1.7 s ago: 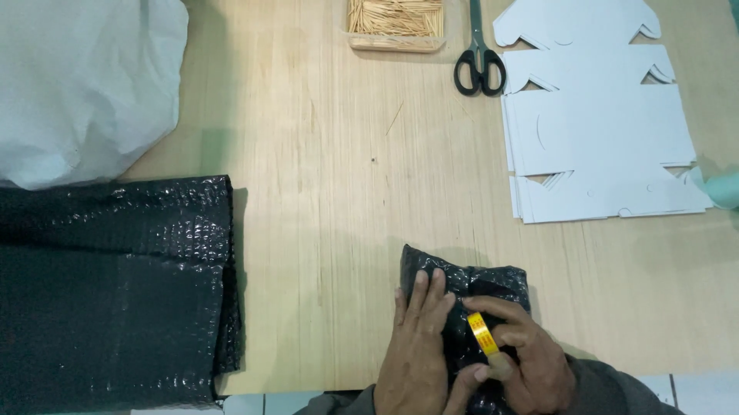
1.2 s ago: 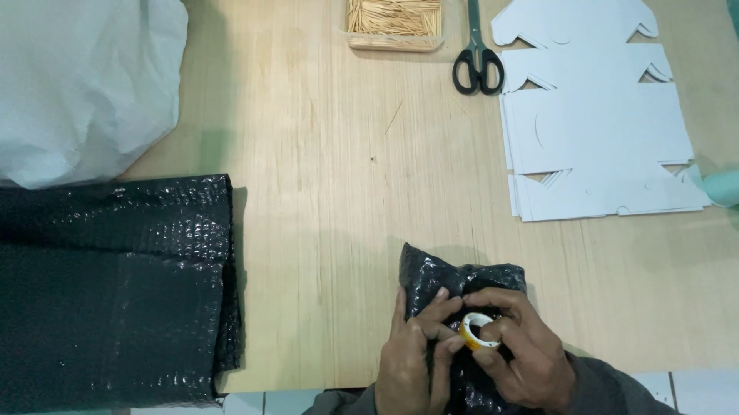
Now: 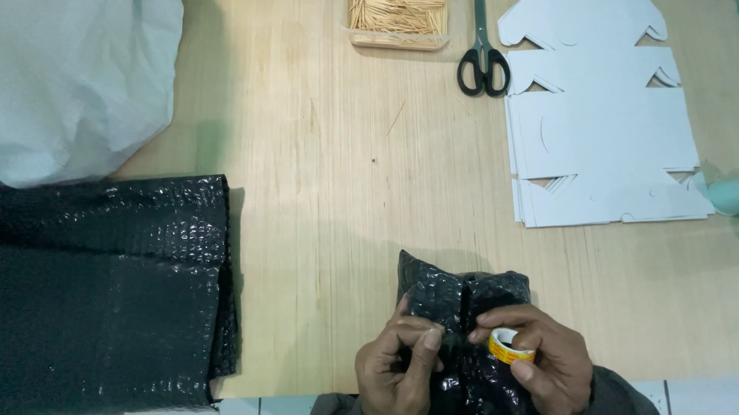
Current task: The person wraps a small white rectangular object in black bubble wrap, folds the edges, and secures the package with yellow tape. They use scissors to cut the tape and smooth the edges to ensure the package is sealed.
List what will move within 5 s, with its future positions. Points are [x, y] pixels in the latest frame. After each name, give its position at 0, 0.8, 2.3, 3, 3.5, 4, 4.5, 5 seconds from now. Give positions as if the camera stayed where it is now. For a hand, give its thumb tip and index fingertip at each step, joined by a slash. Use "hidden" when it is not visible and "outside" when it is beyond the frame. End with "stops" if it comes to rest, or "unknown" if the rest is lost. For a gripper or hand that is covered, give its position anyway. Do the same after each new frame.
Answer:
small yellow tape roll: [512, 347] [535, 352] [526, 361] [516, 358] [495, 354] [501, 352] [505, 351] [511, 355]
left hand: [433, 331]/[436, 349] [454, 345]/[451, 350] [455, 354]/[420, 301] [468, 361]/[463, 343] [475, 368]/[463, 339] [487, 376]/[452, 312] [473, 389]/[463, 333] [485, 388]/[466, 376]
right hand: [517, 355]/[513, 362] [487, 347]/[526, 367] [517, 362]/[520, 363] [521, 367]/[509, 362] [492, 360]/[483, 354] [505, 357]/[466, 311] [510, 355]/[473, 328] [516, 360]/[470, 322]

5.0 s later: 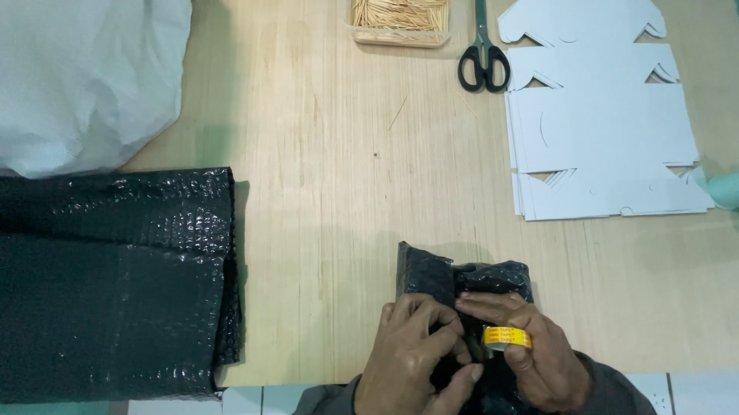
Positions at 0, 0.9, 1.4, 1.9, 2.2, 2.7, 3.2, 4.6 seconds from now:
black bubble-wrapped package: [465, 331] [461, 337] [460, 324] [440, 217] [442, 219] [439, 220] [439, 219] [447, 218]
small yellow tape roll: [507, 338] [508, 341] [512, 325] [479, 174] [480, 174] [478, 171] [474, 176] [477, 184]
left hand: [481, 367]/[463, 357] [459, 350]/[459, 334] [440, 315]/[437, 310] [416, 186]/[403, 188] [425, 186]/[416, 188] [408, 174]/[405, 173] [415, 194]/[439, 189] [427, 155]/[404, 137]
right hand: [511, 341]/[468, 307] [515, 340]/[458, 310] [513, 332]/[472, 308] [480, 179]/[483, 168] [479, 176]/[479, 168] [479, 173]/[479, 166] [480, 177]/[481, 169] [470, 191]/[475, 180]

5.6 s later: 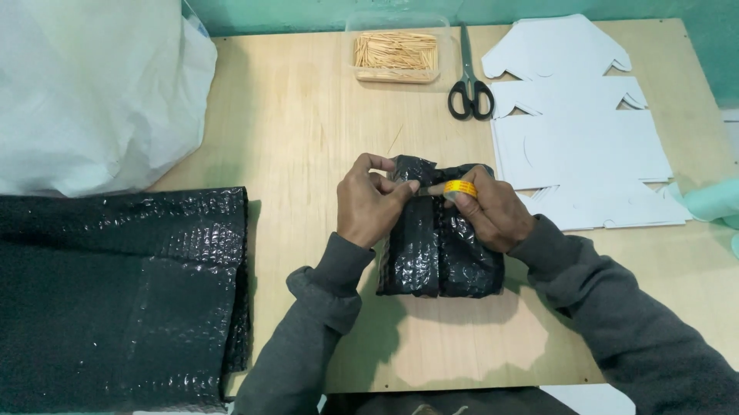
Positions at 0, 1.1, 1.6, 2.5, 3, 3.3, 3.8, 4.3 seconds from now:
small yellow tape roll: [461, 189] [464, 190] [459, 186] [476, 180] [469, 182] [467, 183] [481, 181] [487, 184]
left hand: [413, 185]/[391, 169] [417, 186]/[386, 179] [421, 187]/[404, 195] [413, 186]/[401, 193] [433, 215]/[422, 209] [506, 269]/[435, 214] [509, 275]/[434, 220] [510, 277]/[440, 211]
right hand: [461, 193]/[457, 197] [465, 190]/[468, 189] [464, 188]/[466, 186] [482, 180]/[484, 172] [476, 179]/[475, 176] [474, 180]/[475, 177] [477, 180]/[484, 171] [486, 187]/[493, 180]

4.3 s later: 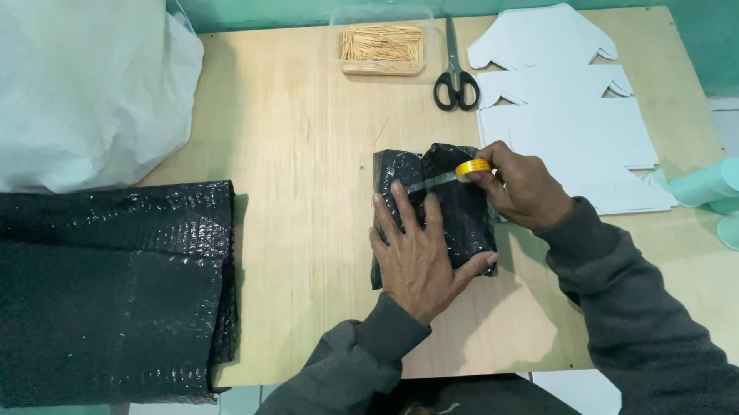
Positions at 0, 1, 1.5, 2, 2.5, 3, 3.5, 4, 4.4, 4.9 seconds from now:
small yellow tape roll: [473, 169] [490, 184] [505, 179] [494, 182] [486, 177] [490, 167] [463, 145] [498, 162] [503, 172] [506, 178]
left hand: [496, 260]/[427, 197] [494, 258]/[423, 198] [500, 261]/[419, 182] [417, 208]/[406, 165] [418, 181]/[413, 182] [472, 219]/[459, 156] [469, 219]/[445, 150] [473, 221]/[452, 152] [474, 215]/[470, 161] [468, 203]/[460, 142]
right hand: [472, 173]/[479, 166] [484, 173]/[494, 183] [471, 182]/[502, 190] [459, 182]/[490, 186] [452, 179]/[484, 176] [470, 174]/[485, 181] [448, 159]/[467, 169] [479, 173]/[493, 174] [473, 182]/[489, 179] [477, 180]/[490, 174]

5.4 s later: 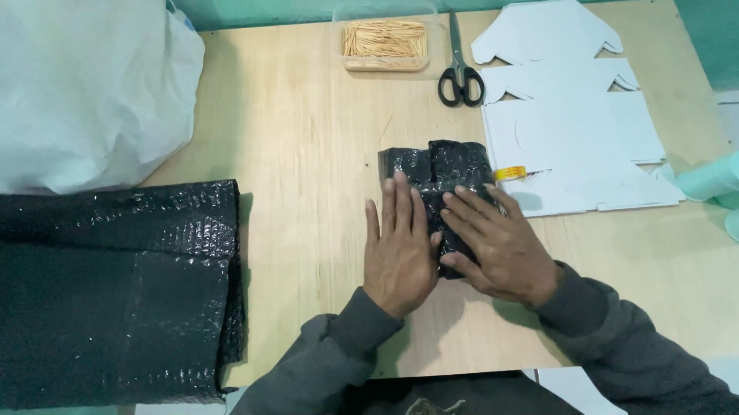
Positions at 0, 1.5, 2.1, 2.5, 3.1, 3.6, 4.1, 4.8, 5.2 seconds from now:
black bubble-wrapped package: [436, 211] [444, 223] stops
small yellow tape roll: [510, 173] [510, 173] [510, 173] [496, 153] [474, 163] [436, 156] [436, 153] [440, 165] [441, 167]
black-handled scissors: [458, 63] [458, 63] [458, 63] [458, 63] [458, 63] [456, 61] [485, 64] [555, 227] [523, 224]
left hand: [440, 233]/[418, 192] [423, 168]/[410, 170] [466, 195]/[476, 169] [488, 257]/[463, 178] [488, 254]/[456, 186] [477, 242]/[454, 182] [445, 200]/[444, 194] [433, 168]/[444, 149] [443, 167]/[449, 143]
right hand: [438, 259]/[442, 217] [451, 300]/[434, 228] [499, 163]/[496, 126] [472, 171]/[477, 159] [462, 175]/[458, 158] [477, 84]/[478, 74] [509, 69]/[508, 60] [580, 308]/[560, 284] [655, 262]/[499, 245]

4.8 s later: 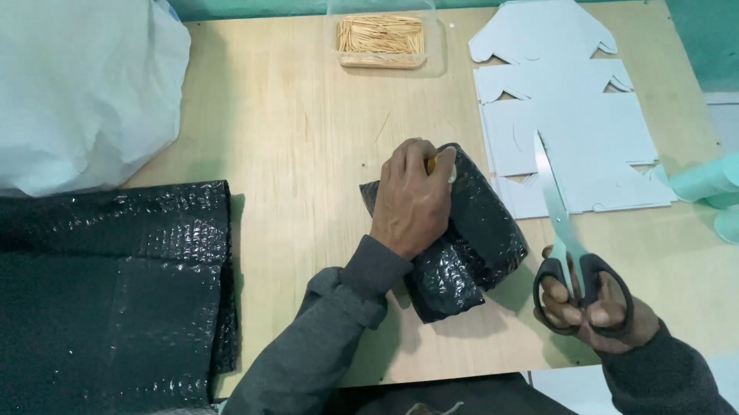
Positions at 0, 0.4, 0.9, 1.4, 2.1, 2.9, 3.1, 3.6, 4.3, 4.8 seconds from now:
small yellow tape roll: [441, 168] [442, 171] [447, 170] [448, 170] [444, 168] [403, 210] [413, 218] [460, 265] [476, 284] [479, 286]
black-handled scissors: [565, 236] [540, 237] [526, 219] [518, 231] [592, 212] [604, 218] stops
left hand: [434, 172]/[446, 153] [444, 171]/[452, 148] [443, 174]/[457, 152] [442, 176]/[458, 153] [443, 180]/[452, 150] [418, 223]/[399, 182] [424, 231]/[403, 187] [460, 302]/[438, 244] [456, 296]/[455, 293] [480, 312]/[470, 289]
right hand: [585, 315]/[562, 289] [665, 273]/[501, 251] [602, 242]/[500, 242] [563, 248]/[505, 259] [564, 244]/[604, 227] [506, 213]/[499, 171] [478, 210]/[469, 179] [466, 295]/[468, 265] [473, 315]/[482, 291] [481, 316]/[478, 292]

